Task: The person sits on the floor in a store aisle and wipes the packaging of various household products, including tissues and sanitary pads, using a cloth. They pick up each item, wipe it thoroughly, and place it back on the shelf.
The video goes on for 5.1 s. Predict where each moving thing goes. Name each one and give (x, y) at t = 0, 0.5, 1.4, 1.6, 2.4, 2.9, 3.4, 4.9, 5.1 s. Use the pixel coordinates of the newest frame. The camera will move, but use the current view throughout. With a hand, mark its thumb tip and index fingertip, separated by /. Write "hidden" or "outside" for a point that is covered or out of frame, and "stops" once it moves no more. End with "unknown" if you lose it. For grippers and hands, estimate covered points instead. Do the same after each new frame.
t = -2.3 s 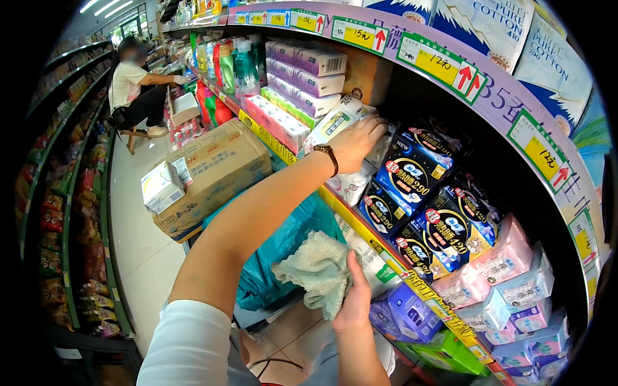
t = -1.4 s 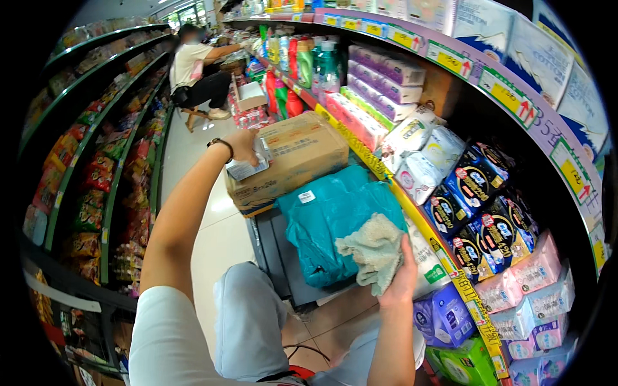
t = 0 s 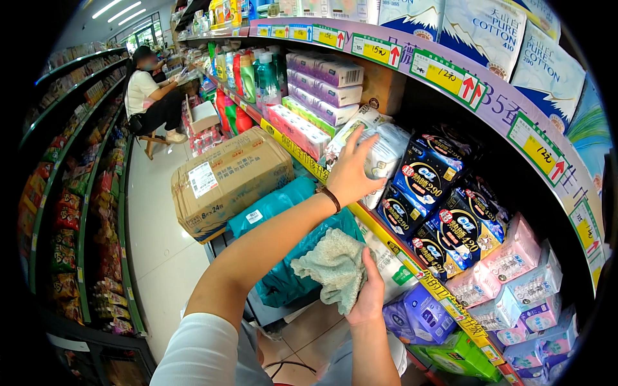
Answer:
grey-green cleaning cloth: (333, 266) (333, 268) (326, 266) (324, 265) (323, 264) (324, 257) (330, 295) (325, 266) (335, 262)
large white wet wipes pack: (350, 133) (350, 133) (357, 132) (358, 134) (341, 143) (310, 152) (322, 259) (308, 316) (308, 316)
left hand: (383, 181)/(376, 134) (343, 154)/(325, 135) (347, 147)/(340, 138) (349, 147)/(340, 141) (347, 144)/(332, 127) (311, 148)/(295, 126) (316, 282)/(304, 240) (320, 303)/(330, 293) (311, 297)/(327, 292)

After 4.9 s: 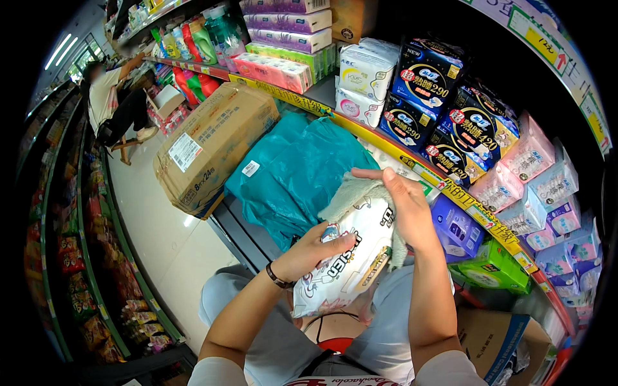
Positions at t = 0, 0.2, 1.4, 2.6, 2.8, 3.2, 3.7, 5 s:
grey-green cleaning cloth: (350, 193) (358, 187) (359, 159) (308, 226) (308, 247) (332, 192) (369, 161) (323, 203)
large white wet wipes pack: (346, 256) (346, 256) (348, 243) (311, 191) (254, 181) (281, 184) (337, 238) (326, 212)
left hand: (353, 237)/(358, 225) (343, 234)/(355, 225) (351, 209)/(362, 199) (282, 173)/(317, 164) (211, 168)/(237, 147) (235, 162)/(269, 146) (344, 232)/(334, 185) (316, 213)/(338, 193)
right hand: (385, 171)/(357, 178) (388, 167)/(365, 181) (383, 174)/(372, 152) (308, 249)/(296, 231) (287, 279)/(280, 269) (328, 210)/(335, 172) (396, 171)/(390, 131) (354, 213)/(346, 166)

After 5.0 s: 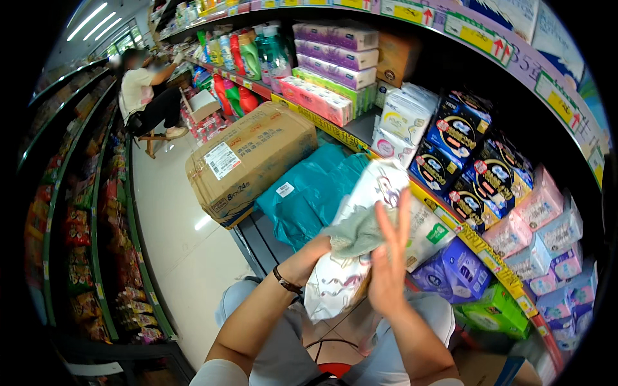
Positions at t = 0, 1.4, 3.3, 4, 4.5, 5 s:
grey-green cleaning cloth: (359, 233) (414, 216) (399, 224) (408, 241) (428, 232) (328, 241)
large white wet wipes pack: (355, 241) (338, 225) (399, 311) (370, 278) (389, 270) (297, 191)
left hand: (348, 241)/(367, 226) (295, 216)/(338, 207) (361, 296)/(398, 296) (370, 275)/(375, 231) (385, 259)/(389, 241) (277, 191)/(302, 181)
right hand: (386, 245)/(382, 203) (443, 201)/(418, 182) (416, 212)/(395, 202) (449, 204)/(422, 194) (441, 204)/(425, 201) (356, 241)/(347, 221)

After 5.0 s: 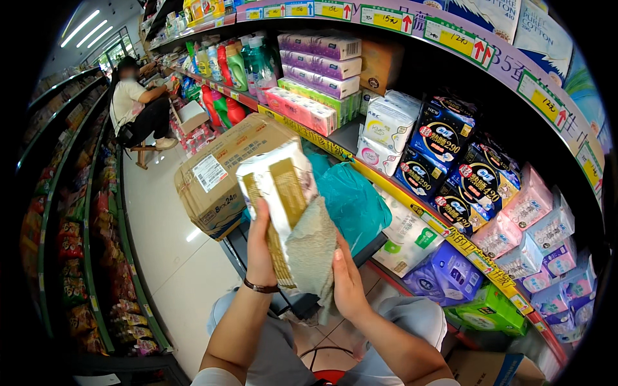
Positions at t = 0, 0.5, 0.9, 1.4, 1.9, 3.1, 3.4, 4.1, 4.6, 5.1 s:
grey-green cleaning cloth: (313, 251) (342, 262) (339, 274) (354, 255) (368, 253) (337, 241) (364, 230) (367, 205) (330, 196) (317, 239)
large white wet wipes pack: (280, 203) (309, 201) (270, 208) (261, 207) (329, 317) (289, 220) (310, 217) (323, 179) (275, 172) (262, 115)
left hand: (261, 203)/(285, 193) (318, 226)/(311, 197) (299, 247)/(285, 216) (250, 217)/(256, 197) (315, 285)/(341, 297) (287, 230)/(266, 205) (297, 229)/(285, 199) (326, 229)/(294, 164) (293, 196)/(272, 166) (285, 132)/(251, 112)
right hand: (340, 249)/(332, 230) (364, 235)/(358, 220) (352, 234)/(324, 229) (379, 235)/(360, 226) (372, 258)/(364, 243) (299, 263)/(309, 227) (328, 249)/(331, 217) (333, 224)/(337, 202) (294, 229)/(303, 199) (320, 224)/(318, 224)

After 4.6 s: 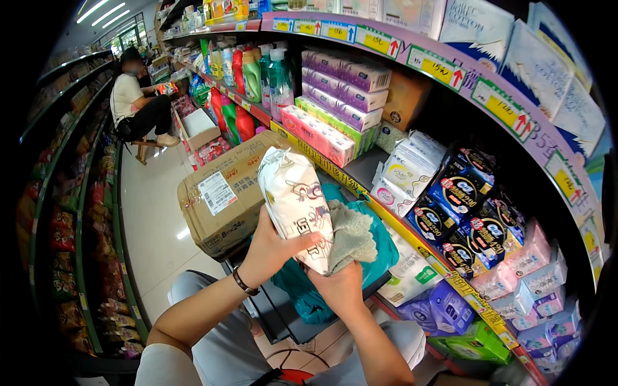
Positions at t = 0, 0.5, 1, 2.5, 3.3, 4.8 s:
grey-green cleaning cloth: (350, 236) (332, 277) (328, 259) (343, 258) (348, 256) (356, 257)
large white wet wipes pack: (296, 207) (293, 148) (365, 124) (380, 139) stops
left hand: (316, 238)/(293, 200) (317, 173)/(278, 141) (376, 146)/(350, 119) (376, 153)/(359, 133) (393, 165)/(400, 139) (348, 91)/(349, 71)
right hand: (309, 265)/(322, 237) (339, 266)/(333, 261) (317, 270)/(314, 265) (338, 259)/(335, 248) (351, 245)/(344, 242) (340, 256)/(348, 228)

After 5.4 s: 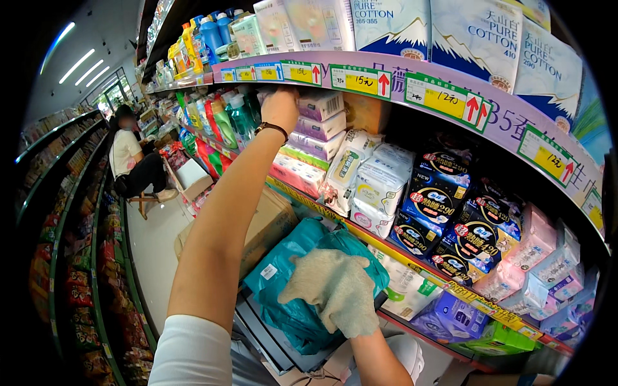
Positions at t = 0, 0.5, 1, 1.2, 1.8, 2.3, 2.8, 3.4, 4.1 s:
grey-green cleaning cloth: (333, 287) (338, 287) (339, 282) (353, 277) (359, 332) (357, 318) (379, 302) (267, 310) (275, 317)
purple tissue multipack: (311, 121) (298, 123) (280, 140) (271, 163) (281, 311) (308, 301) (308, 293) (308, 304) (309, 308)
left hand: (294, 103)/(299, 96) (284, 129)/(301, 94) (264, 141)/(272, 116) (254, 172)/(247, 137) (299, 331)/(308, 291) (271, 313)/(264, 262) (258, 289)/(260, 258) (242, 306)/(262, 297) (242, 302)/(266, 295)
right hand: (340, 276)/(332, 260) (321, 279)/(323, 266) (348, 263)/(330, 251) (339, 263)/(344, 257) (345, 316)/(358, 296) (352, 314)/(377, 285) (390, 294)/(391, 282) (249, 319)/(247, 296) (275, 329)/(268, 304)

